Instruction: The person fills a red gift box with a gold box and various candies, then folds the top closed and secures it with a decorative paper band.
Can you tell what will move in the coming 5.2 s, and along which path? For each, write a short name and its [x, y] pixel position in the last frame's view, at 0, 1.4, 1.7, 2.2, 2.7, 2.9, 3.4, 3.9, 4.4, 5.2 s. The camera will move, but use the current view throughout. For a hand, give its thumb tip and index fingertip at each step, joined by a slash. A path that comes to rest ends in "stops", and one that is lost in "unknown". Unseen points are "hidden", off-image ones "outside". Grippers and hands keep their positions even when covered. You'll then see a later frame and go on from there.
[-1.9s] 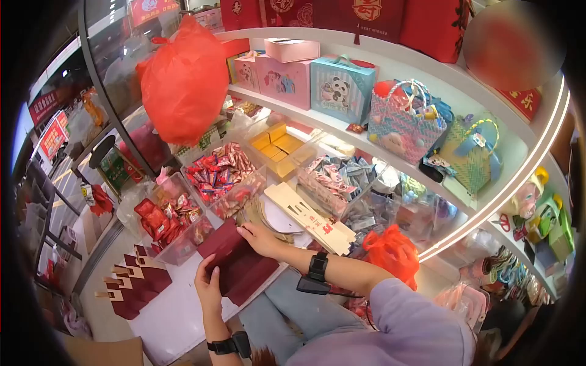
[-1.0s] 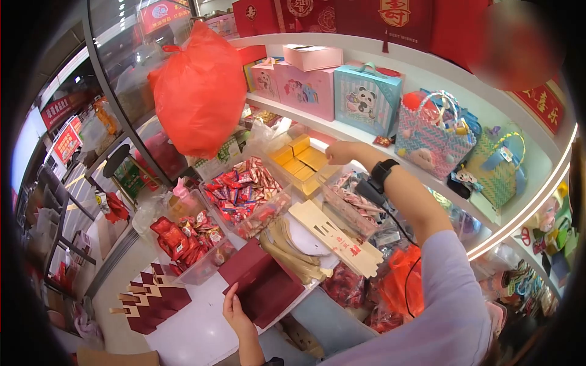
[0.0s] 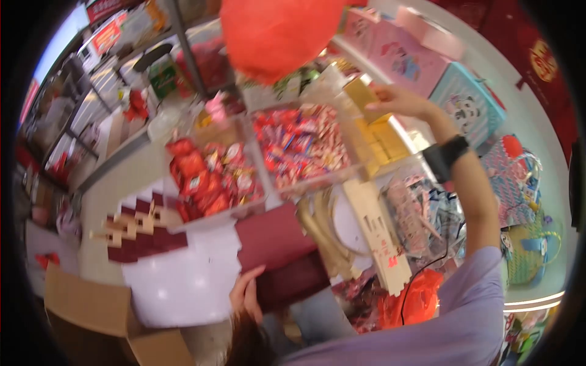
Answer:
dark red gift box: [289, 274] [293, 282] [289, 283] [289, 290] [284, 289] [280, 286] [279, 289] [289, 285] stops
small gold box: [363, 99] [289, 291] stops
pink and pale blue candy packets: hidden hidden hidden [280, 296] [279, 288] [282, 287] [281, 269] [290, 272] stops
right hand: [367, 109]/[361, 102] [441, 204]/[444, 203] [430, 186]/[435, 179] [289, 286]/[281, 285] [288, 291]/[280, 281] [292, 295]/[293, 286] [296, 276]/[290, 264] [313, 167]/[312, 161] [318, 174]/[327, 161] [329, 166]/[323, 155]

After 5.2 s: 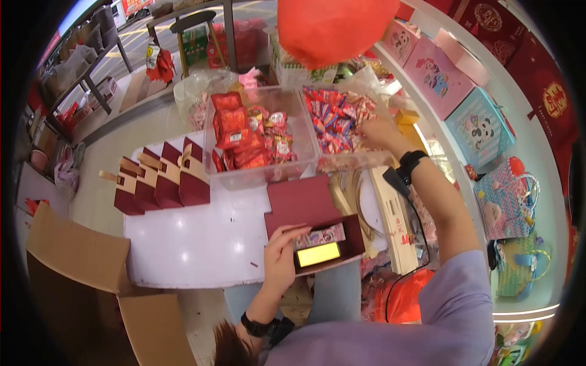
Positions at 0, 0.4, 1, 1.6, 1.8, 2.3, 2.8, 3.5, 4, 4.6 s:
dark red gift box: [324, 245] [322, 246] [322, 252] [323, 249] [324, 250] [322, 247] [319, 245] [306, 249] [315, 252] [321, 247]
red, blue and cream wrapped candies: hidden [340, 176] [318, 245] [321, 239] [321, 239] [321, 239] [321, 239] hidden hidden hidden
red snack packets: hidden hidden hidden hidden [245, 163] [303, 129] [283, 154] [357, 257] [324, 268] [305, 251]
right hand: [363, 150]/[359, 139] [347, 188]/[351, 181] [336, 255]/[327, 236] [311, 221]/[306, 216] [238, 160]/[251, 157] [287, 119]/[287, 114] [279, 149]/[273, 147] [353, 246]/[331, 248] [317, 257]/[299, 247] [316, 258]/[312, 249]

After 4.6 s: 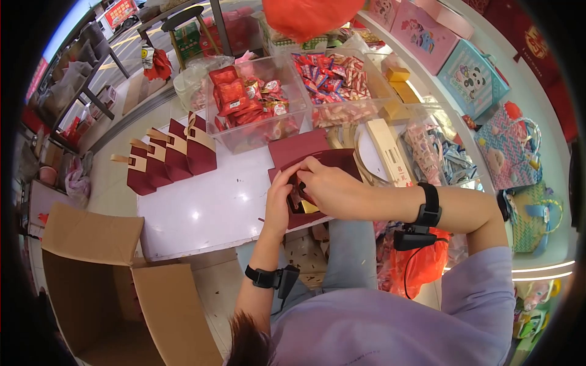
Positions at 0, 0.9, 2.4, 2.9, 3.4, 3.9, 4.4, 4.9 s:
dark red gift box: [320, 188] [321, 189] [317, 181] [317, 190] [319, 191] [318, 189] [318, 184] [345, 185]
red snack packets: [304, 190] [315, 182] hidden hidden hidden hidden hidden hidden
left hand: [288, 186]/[300, 164] [292, 184]/[304, 166] [289, 162]/[287, 164] [311, 176]/[296, 157] [304, 168]/[300, 166] [306, 175]/[301, 168] [280, 160]/[289, 160] [323, 197]/[319, 161]
right hand: [316, 196]/[311, 187] [304, 204]/[311, 199] [336, 154]/[334, 154] [326, 173]/[329, 153] [332, 175]/[328, 161] [336, 162]/[328, 159] [338, 151]/[329, 152] [365, 143]/[343, 140]

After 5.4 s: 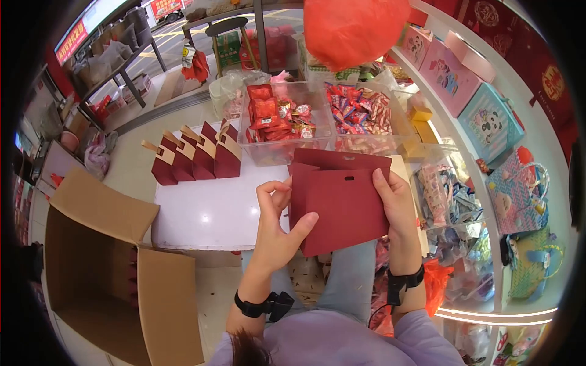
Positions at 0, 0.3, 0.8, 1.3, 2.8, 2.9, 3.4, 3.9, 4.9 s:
dark red gift box: [341, 205] [325, 214] [310, 218] [320, 209] [328, 216] [329, 215] [331, 217] [333, 226] [327, 211]
left hand: [309, 212]/[287, 183] [298, 199]/[291, 204] [254, 190]/[267, 178] [287, 192]/[284, 200] [321, 234]/[306, 207] [323, 232]/[307, 206] [323, 233]/[315, 196] [316, 243]/[316, 207] [317, 238]/[303, 187]
right hand: [376, 169]/[362, 170] [364, 183]/[352, 187] [359, 215]/[345, 204] [361, 220]/[356, 183] [339, 229]/[349, 197] [343, 221]/[348, 195] [343, 226]/[347, 196] [347, 240]/[348, 210] [340, 218]/[329, 206]

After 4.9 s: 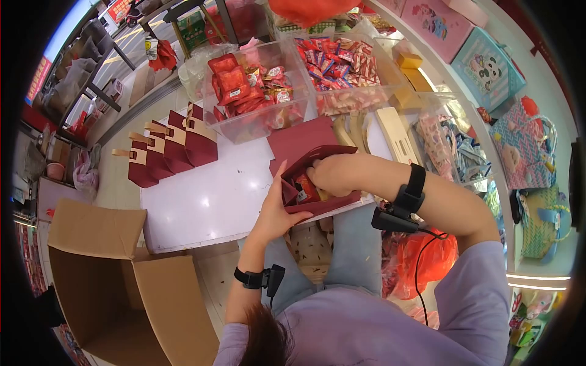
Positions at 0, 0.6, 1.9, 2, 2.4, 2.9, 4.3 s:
red, blue and cream wrapped candies: hidden [311, 187] [316, 190] [312, 186] [325, 177] hidden hidden
left hand: [312, 215]/[285, 161] [311, 214]/[284, 162] [312, 213]/[292, 174] [310, 212]/[289, 173] [311, 208]/[290, 170] [291, 157]/[289, 151] [304, 171]/[307, 165]
right hand: [333, 189]/[319, 177] [319, 202]/[303, 176] [331, 186]/[319, 180] [322, 178]/[311, 169] [353, 200]/[356, 159] [341, 146]/[337, 149] [334, 165]/[330, 158]

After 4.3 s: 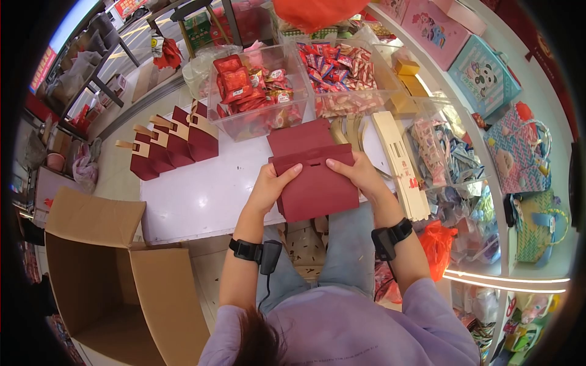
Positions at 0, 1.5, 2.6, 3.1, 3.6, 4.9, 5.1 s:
dark red gift box: [315, 185] [319, 186] [318, 181] [318, 179] [316, 184] [330, 158] [323, 160]
left hand: [300, 167]/[304, 162] [308, 177]/[310, 164] [310, 155]/[311, 148] [302, 151]/[307, 144] [297, 165]/[301, 157] [298, 184]/[296, 162] [316, 188]/[306, 155]
right hand: [329, 162]/[326, 156] [341, 170]/[341, 167] [336, 154]/[333, 148] [341, 143]/[333, 141] [330, 161]/[327, 154] [365, 134]/[349, 133] [355, 146]/[337, 141]

